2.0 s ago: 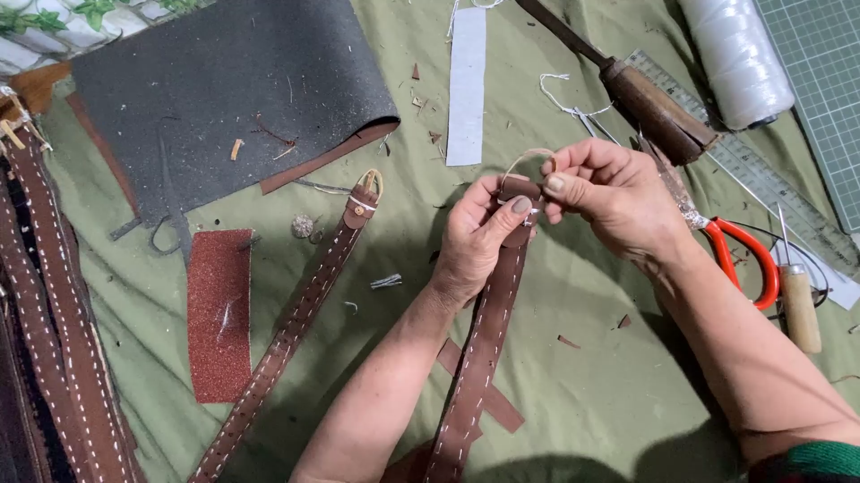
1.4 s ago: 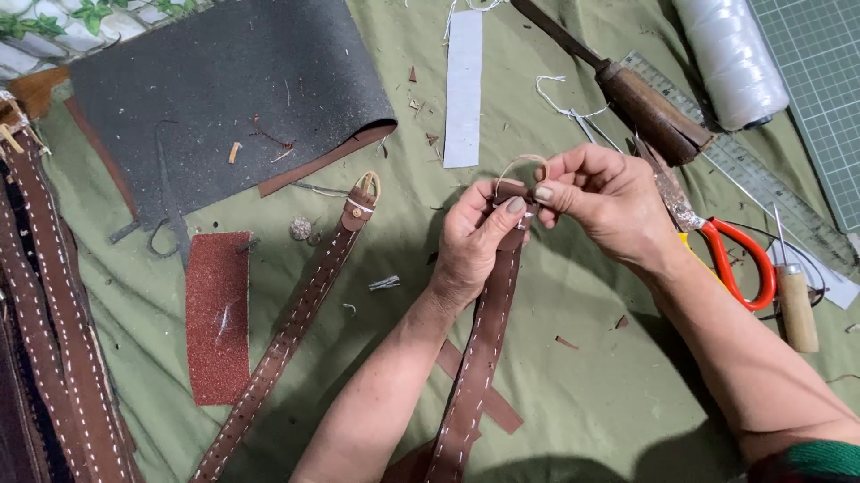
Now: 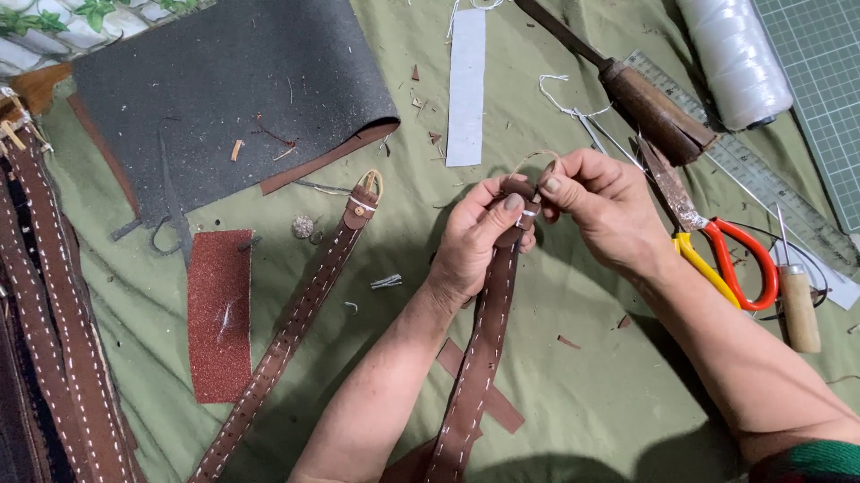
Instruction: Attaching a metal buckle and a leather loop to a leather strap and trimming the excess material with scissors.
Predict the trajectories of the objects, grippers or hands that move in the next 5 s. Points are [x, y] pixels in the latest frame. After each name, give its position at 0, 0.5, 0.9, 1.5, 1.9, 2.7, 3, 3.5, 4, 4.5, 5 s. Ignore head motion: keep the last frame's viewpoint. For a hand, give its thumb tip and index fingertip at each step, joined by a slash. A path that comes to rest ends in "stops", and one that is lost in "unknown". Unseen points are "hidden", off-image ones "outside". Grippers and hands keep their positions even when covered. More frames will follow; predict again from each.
brown leather strap with white stitching: [485, 335] [485, 335] [486, 335] [484, 335] [487, 334] [480, 332] [464, 332] [462, 334] [469, 332] stops
thin tan buckle loop strip: [540, 153] [545, 154] [547, 161] [543, 159] [529, 150] [549, 164] [550, 164] [553, 185] [554, 194] [556, 198] [559, 201]
left hand: [520, 196]/[527, 179] [512, 195]/[525, 180] [508, 193]/[524, 180] [509, 192]/[514, 182] [513, 191]/[514, 189] [534, 209]/[525, 193] [532, 211]/[529, 193] [539, 217]/[535, 199] [545, 218]/[537, 205] stops
right hand: [541, 178]/[544, 187] [540, 181]/[539, 188] [537, 186]/[539, 190] [531, 193]/[538, 189] [532, 215]/[542, 126] [537, 178]/[548, 160] [549, 166]/[542, 152] [553, 182]/[543, 181] [558, 195]/[546, 188] [561, 206]/[550, 198] [570, 200]/[544, 198]

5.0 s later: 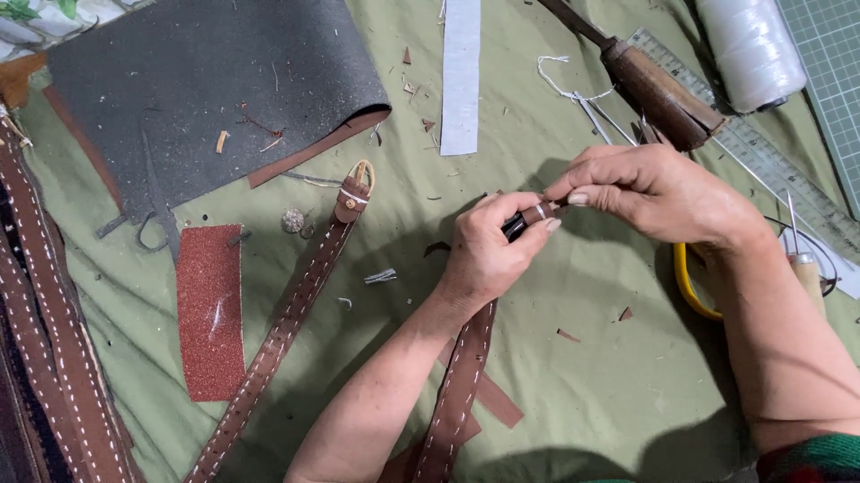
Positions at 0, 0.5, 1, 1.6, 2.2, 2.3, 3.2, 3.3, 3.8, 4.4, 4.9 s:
brown leather strap with white stitching: [473, 335] [474, 336] [476, 335] [478, 336] [476, 337] [476, 336] [480, 350] [480, 357] stops
thin tan buckle loop strip: [564, 200] [568, 188] [559, 193] [555, 196] [550, 198] [550, 197] [570, 183] [573, 182] [549, 195] [542, 195] [543, 187]
left hand: [551, 223]/[539, 203] [554, 218]/[542, 205] [553, 215]/[544, 210] [545, 212]/[537, 206] [547, 212]/[537, 210] [544, 212]/[537, 211] [572, 227]/[551, 197] [581, 228]/[542, 195] [525, 202]/[524, 202] [525, 199]/[534, 194] [536, 206]/[538, 186]
right hand: [576, 199]/[548, 197] [572, 201]/[546, 183] [567, 201]/[548, 191] [570, 213]/[549, 182] [564, 197]/[554, 192] [565, 197]/[556, 191] [574, 190]/[553, 169] [565, 202]/[552, 166] [545, 212]/[537, 184] [552, 192]/[545, 185] [551, 189]/[548, 178]

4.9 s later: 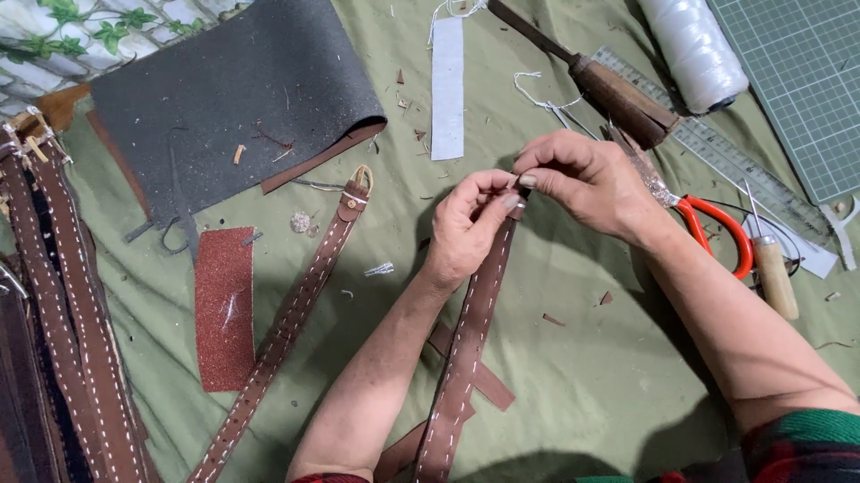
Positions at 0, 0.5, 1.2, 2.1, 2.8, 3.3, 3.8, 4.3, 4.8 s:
brown leather strap with white stitching: [469, 335] [481, 342] [479, 366] [469, 359] stops
scissors with red and yellow handles: [669, 199] [669, 199] [673, 207] [642, 260] [607, 248] [590, 235] [586, 235] [589, 234] [657, 187]
left hand: [513, 196]/[514, 179] [508, 193]/[500, 195] [525, 195]/[501, 207] [518, 192]/[520, 168] [506, 186]/[511, 183] [512, 194]/[512, 192] [512, 196]/[514, 197] [515, 197]/[515, 195] [519, 194]/[529, 188]
right hand: [523, 179]/[520, 170] [670, 179]/[670, 174] [701, 263]/[703, 222] [633, 305]/[638, 240] [585, 313]/[608, 232] [570, 293]/[592, 216] [567, 293]/[585, 218] [570, 283]/[582, 228] [624, 225]/[642, 200]

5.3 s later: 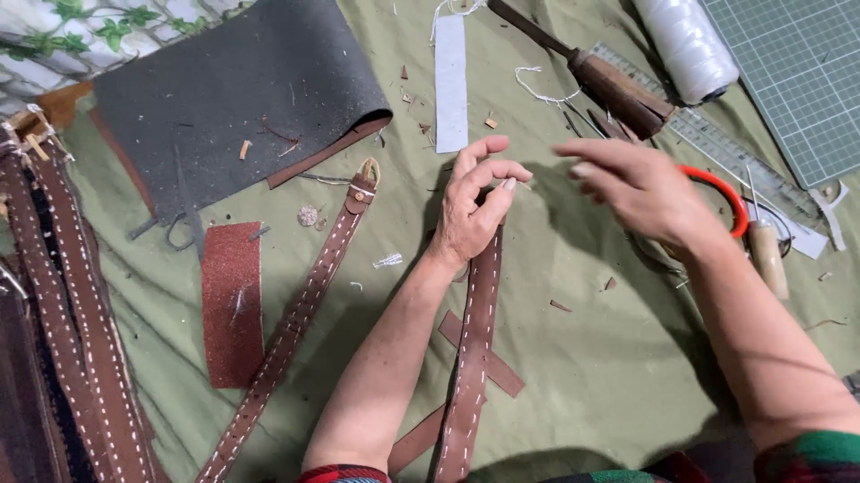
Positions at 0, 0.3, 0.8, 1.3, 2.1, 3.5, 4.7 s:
left hand: [508, 184]/[525, 183] [514, 183]/[529, 177] [525, 190]/[533, 160] [502, 215]/[489, 182] [502, 215]/[494, 182] [509, 224]/[500, 185] [509, 225]/[493, 179]
right hand: [579, 170]/[554, 152] [532, 176]/[503, 174] [531, 197]/[513, 188] [529, 198]/[513, 194] [527, 196]/[525, 193] [539, 200]/[543, 201] [531, 206]/[535, 200]

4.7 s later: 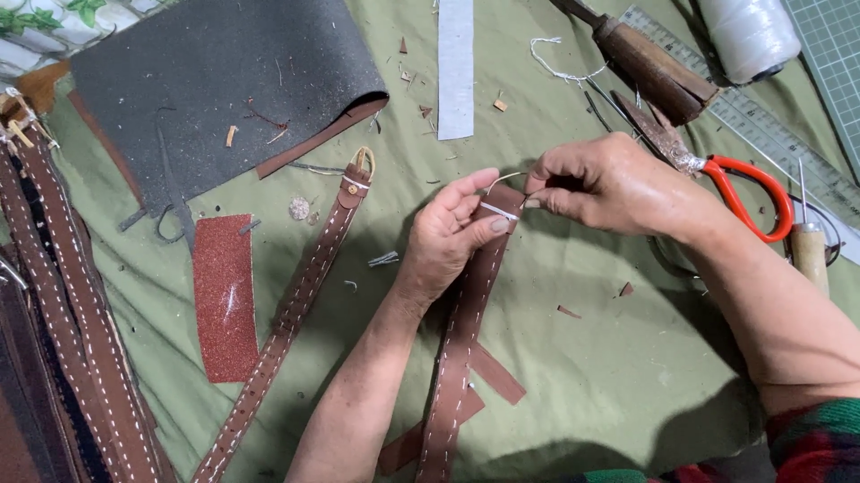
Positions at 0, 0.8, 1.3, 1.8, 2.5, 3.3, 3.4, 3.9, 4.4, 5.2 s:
thin tan buckle loop strip: [517, 173] [519, 177] [520, 176] [520, 181] [515, 168] [512, 164] [511, 164] [515, 161] stops
left hand: [508, 222]/[494, 168] [509, 219]/[495, 169] [507, 222]/[496, 172] [507, 219]/[496, 172] [507, 215]/[494, 167] [508, 215]/[492, 168] [508, 217]/[491, 169] [508, 215]/[489, 167] [502, 213]/[482, 166] [496, 207]/[482, 161]
right hand: [534, 202]/[538, 195] [540, 206]/[546, 201] [536, 205]/[543, 196] [542, 210]/[546, 205] [528, 196]/[537, 189] [530, 198]/[528, 183] [530, 202]/[528, 187] [526, 185]/[523, 158] [514, 185]/[516, 161] [518, 181]/[522, 154]

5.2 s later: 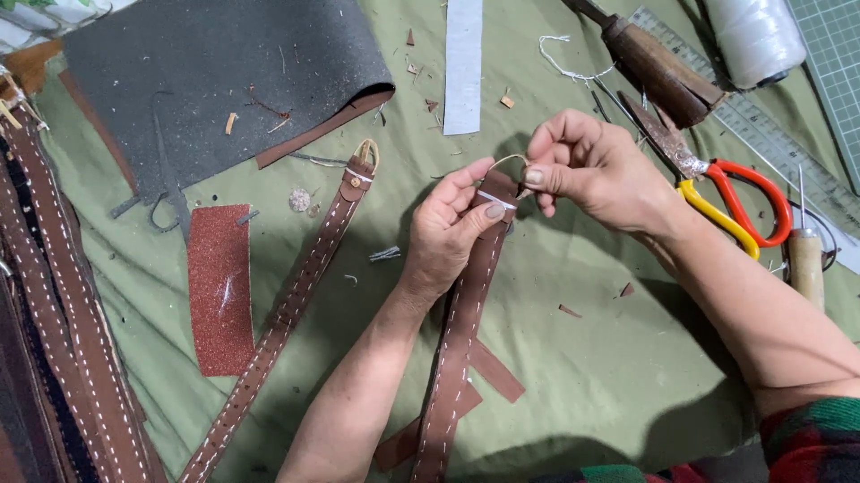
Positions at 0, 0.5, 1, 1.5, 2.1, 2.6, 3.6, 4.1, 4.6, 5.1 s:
thin tan buckle loop strip: [517, 156] [514, 152] [511, 152] [513, 154] [512, 157] [511, 156] [510, 159] [490, 145] [479, 185] [480, 166]
left hand: [503, 205]/[489, 159] [499, 203]/[486, 158] [500, 204]/[487, 160] [496, 204]/[485, 162] [494, 202]/[488, 165] [492, 202]/[488, 169] [499, 206]/[493, 169] [488, 197]/[447, 151] [468, 169]/[476, 169] [473, 178]/[469, 167]
right hand: [526, 180]/[530, 152] [528, 182]/[533, 148] [522, 189]/[525, 154] [524, 190]/[529, 157] [533, 188]/[529, 169] [527, 191]/[523, 173] [524, 199]/[519, 183] [500, 216]/[489, 188] [480, 237]/[488, 241] [486, 228]/[497, 231]

